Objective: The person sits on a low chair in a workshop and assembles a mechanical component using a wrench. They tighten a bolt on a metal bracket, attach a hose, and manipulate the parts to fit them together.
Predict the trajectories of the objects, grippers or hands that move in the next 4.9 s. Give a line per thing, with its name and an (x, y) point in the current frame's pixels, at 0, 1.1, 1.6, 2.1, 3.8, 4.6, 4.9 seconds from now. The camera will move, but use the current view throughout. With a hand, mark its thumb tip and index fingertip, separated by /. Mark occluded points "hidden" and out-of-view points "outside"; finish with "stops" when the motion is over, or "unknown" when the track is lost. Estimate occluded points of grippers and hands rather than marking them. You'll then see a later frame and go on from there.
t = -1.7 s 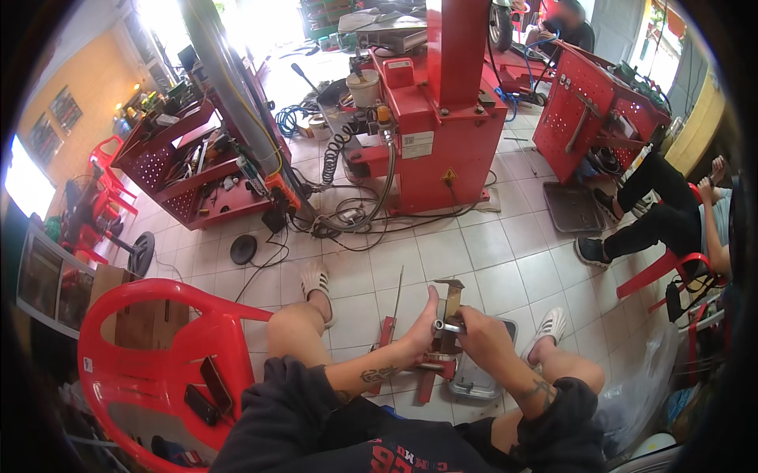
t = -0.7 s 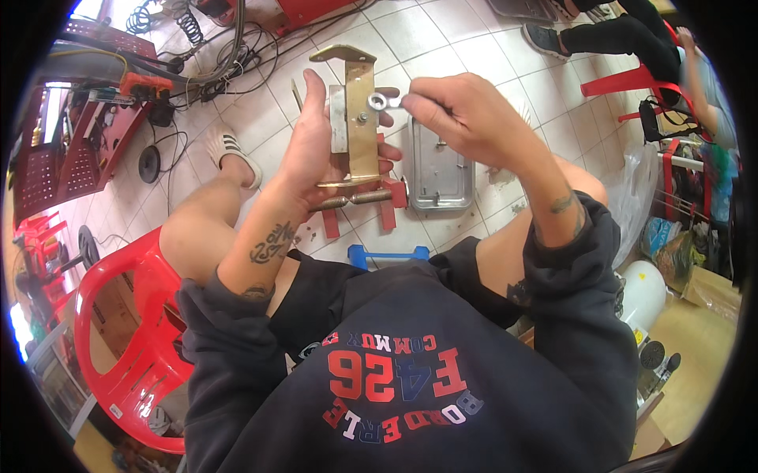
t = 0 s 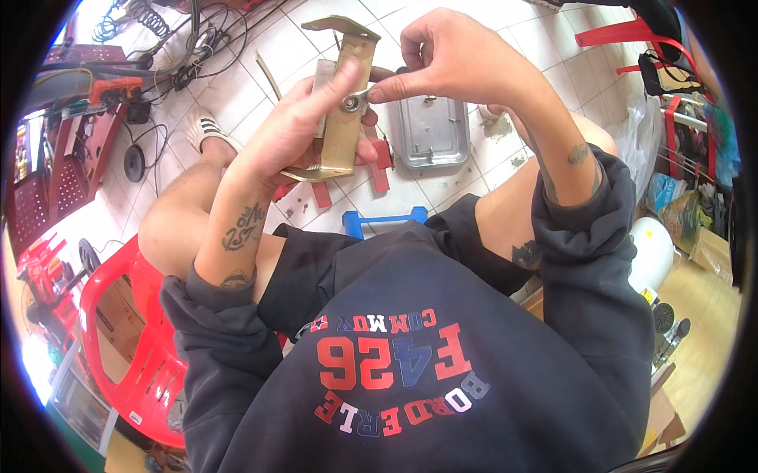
gold metal bracket: (346, 101) (339, 109) (327, 108) (339, 99) (364, 117) (359, 103) (359, 104)
silver wrench: (373, 95) (368, 102) (364, 93) (437, 68) (371, 33) hidden hidden
left hand: (349, 53)/(375, 81) (344, 62)/(365, 95) (322, 56)/(353, 85) (312, 52)/(352, 63) (317, 70)/(330, 87) (366, 69)/(369, 73) (364, 61)/(375, 63)
right hand: (381, 90)/(429, 74) (368, 102)/(421, 91) (368, 102)/(402, 87) (425, 56)/(413, 63) (399, 64)/(411, 22) (400, 109)/(401, 55) (401, 85)/(391, 36)

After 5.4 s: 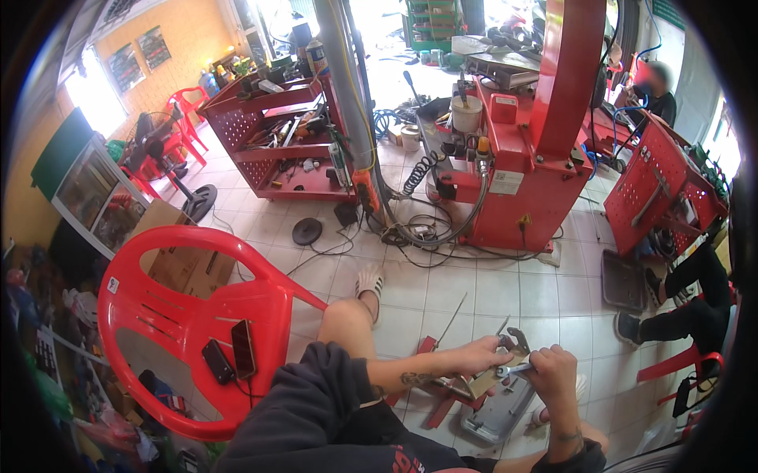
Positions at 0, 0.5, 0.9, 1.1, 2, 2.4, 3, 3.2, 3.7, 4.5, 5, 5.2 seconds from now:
gold metal bracket: (495, 370) (493, 370) (493, 367) (491, 371) (489, 348) (483, 344) (487, 341) (482, 348) (505, 336) stops
silver wrench: (521, 368) (515, 373) (517, 369) (520, 368) (540, 367) (514, 413) (503, 403) stops
threaded metal rod with round knob: (480, 422) (480, 422) (480, 422) (480, 422) (480, 422) (480, 422) (480, 422) (479, 415) (508, 392) (546, 343) (556, 348) (554, 347)
left hand: (514, 354)/(516, 355) (511, 359)/(513, 362) (510, 355)/(512, 358) (513, 355)/(513, 358) (506, 343)/(501, 340) (501, 335)/(497, 334) (507, 328)/(502, 336) (505, 330)/(511, 345) (524, 351)/(519, 348) (520, 355)/(515, 347) stops
right hand: (526, 368)/(537, 368) (523, 372)/(530, 373) (518, 373)/(532, 368) (519, 373)/(534, 368) (536, 368)/(539, 369) (509, 422)/(511, 422) (490, 418)/(496, 414) (475, 421)/(483, 417) (498, 413)/(500, 411) (549, 336)/(550, 318) (553, 340)/(556, 322) (549, 342)/(551, 324)

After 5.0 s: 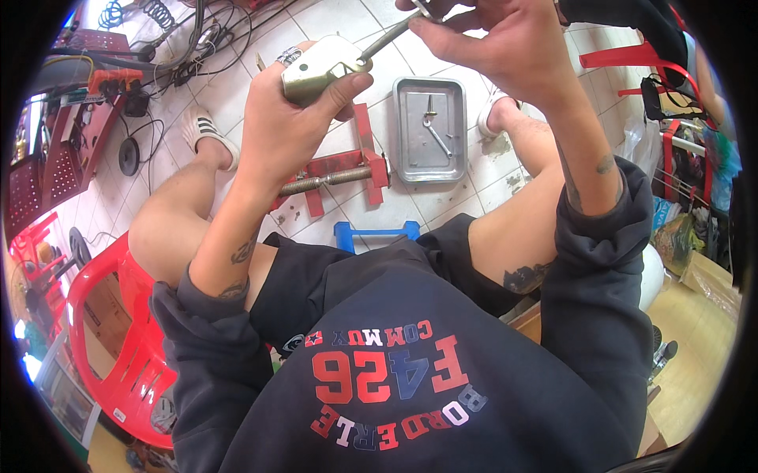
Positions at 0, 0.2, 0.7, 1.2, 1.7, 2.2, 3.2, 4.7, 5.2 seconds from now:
gold metal bracket: (320, 73) (316, 72) (324, 76) (324, 84) (334, 95) (335, 97) (334, 87) (343, 79) (343, 98)
threaded metal rod with round knob: (403, 26) (394, 26) (385, 44) (378, 49) (346, 73) (340, 78) hidden (362, 51) (365, 62)
left hand: (370, 82)/(352, 73) (366, 83)/(346, 80) (366, 88)/(351, 89) (363, 93)/(361, 93) (366, 85)/(373, 93) (368, 87)/(377, 95) (359, 78)/(363, 90) (354, 66)/(363, 78) (358, 68)/(368, 90)
right hand: (419, 25)/outside (412, 33)/outside (405, 54)/(366, 19) (402, 61)/(361, 29) (376, 92)/(356, 57) (368, 79)/(348, 65) unknown

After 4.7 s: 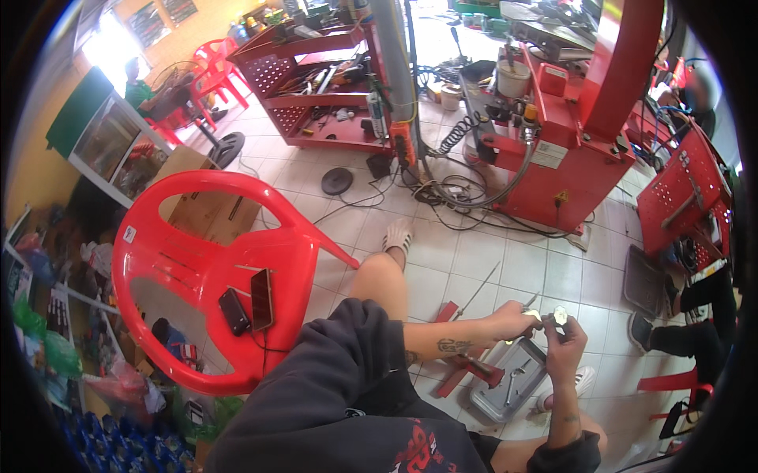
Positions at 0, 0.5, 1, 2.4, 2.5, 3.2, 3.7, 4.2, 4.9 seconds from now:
gold metal bracket: (528, 320) (523, 330) (520, 337) (522, 336) (522, 337) (521, 333) (522, 337) (523, 332) (516, 334)
threaded metal rod with round knob: (557, 322) (554, 328) (555, 334) (548, 329) (549, 333) (550, 334) (548, 337) (550, 335) (550, 330)
left hand: (539, 320)/(534, 327) (541, 322)/(533, 335) (535, 329)/(532, 341) (536, 319)/(534, 337) (536, 319)/(535, 337) (535, 317)/(536, 334) (531, 326)/(530, 341) (535, 332)/(527, 342) (532, 318)/(533, 335)
right hand: (547, 321)/(549, 317) (547, 329)/(548, 323) (546, 337)/(546, 330) (533, 335)/(544, 330) (534, 334)/(544, 330) (531, 336)/(542, 332) (526, 339)/(544, 342) (534, 341)/(545, 322) (538, 334)/(545, 326)

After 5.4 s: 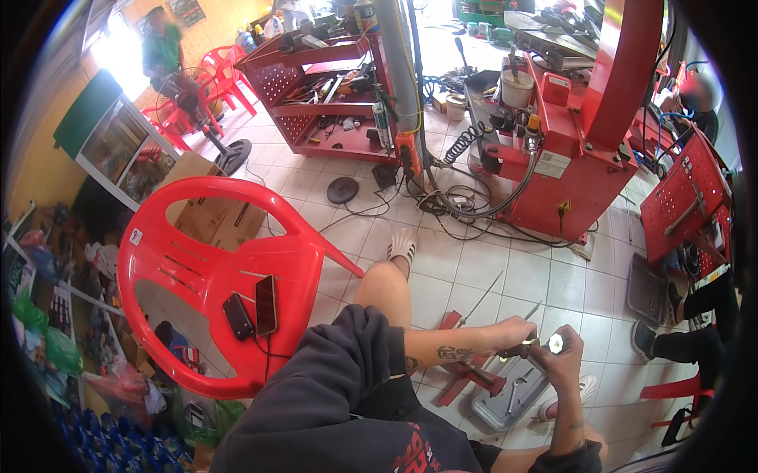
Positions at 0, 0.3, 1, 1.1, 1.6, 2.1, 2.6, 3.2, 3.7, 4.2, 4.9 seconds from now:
gold metal bracket: (519, 346) (517, 343) (523, 345) (522, 345) (522, 343) (516, 331) (512, 336) (511, 329) (509, 321) (513, 319) (516, 325)
threaded metal rod with round knob: (551, 345) (552, 342) (552, 347) (552, 343) (549, 343) (551, 345) (547, 356) (537, 354) (545, 345) stops
left hand: (532, 330)/(531, 347) (532, 326)/(533, 343) (532, 328)/(534, 343) (533, 328)/(533, 344) (531, 329)/(529, 345) (530, 325)/(527, 330) (529, 335)/(524, 333) (528, 333)/(521, 331) (528, 327)/(520, 323) stops
right hand: (536, 349)/(546, 337) (537, 351)/(545, 338) (541, 352)/(562, 311) (538, 352)/(565, 308) (535, 359)/(561, 309) (544, 354)/(554, 346) (535, 364)/(548, 353) (542, 355)/(541, 373) (539, 345)/(543, 348) (544, 341)/(549, 352) (532, 360)/(544, 334)

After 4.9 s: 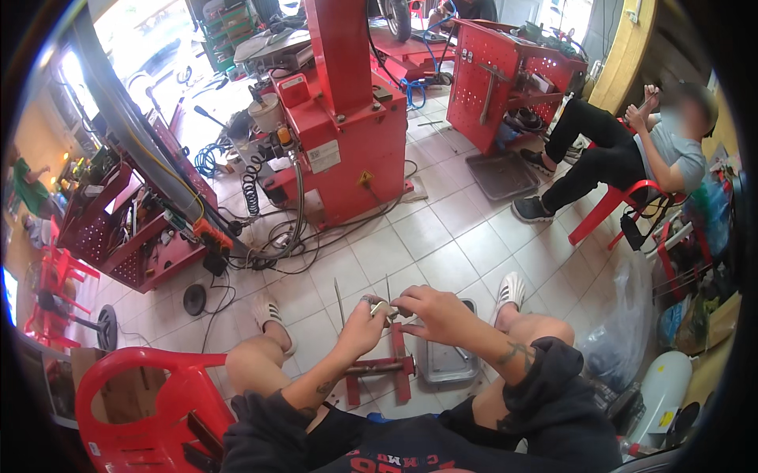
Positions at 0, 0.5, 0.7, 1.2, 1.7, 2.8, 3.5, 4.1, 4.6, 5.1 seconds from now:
right hand: (403, 333)/(395, 305) (404, 332)/(418, 314) (400, 344)/(405, 322) (402, 335)/(419, 318) (392, 323)/(407, 326) (400, 319)/(398, 304) (404, 327)/(394, 311) (403, 326)/(419, 316) (401, 332)/(392, 308) (396, 317)/(410, 302)

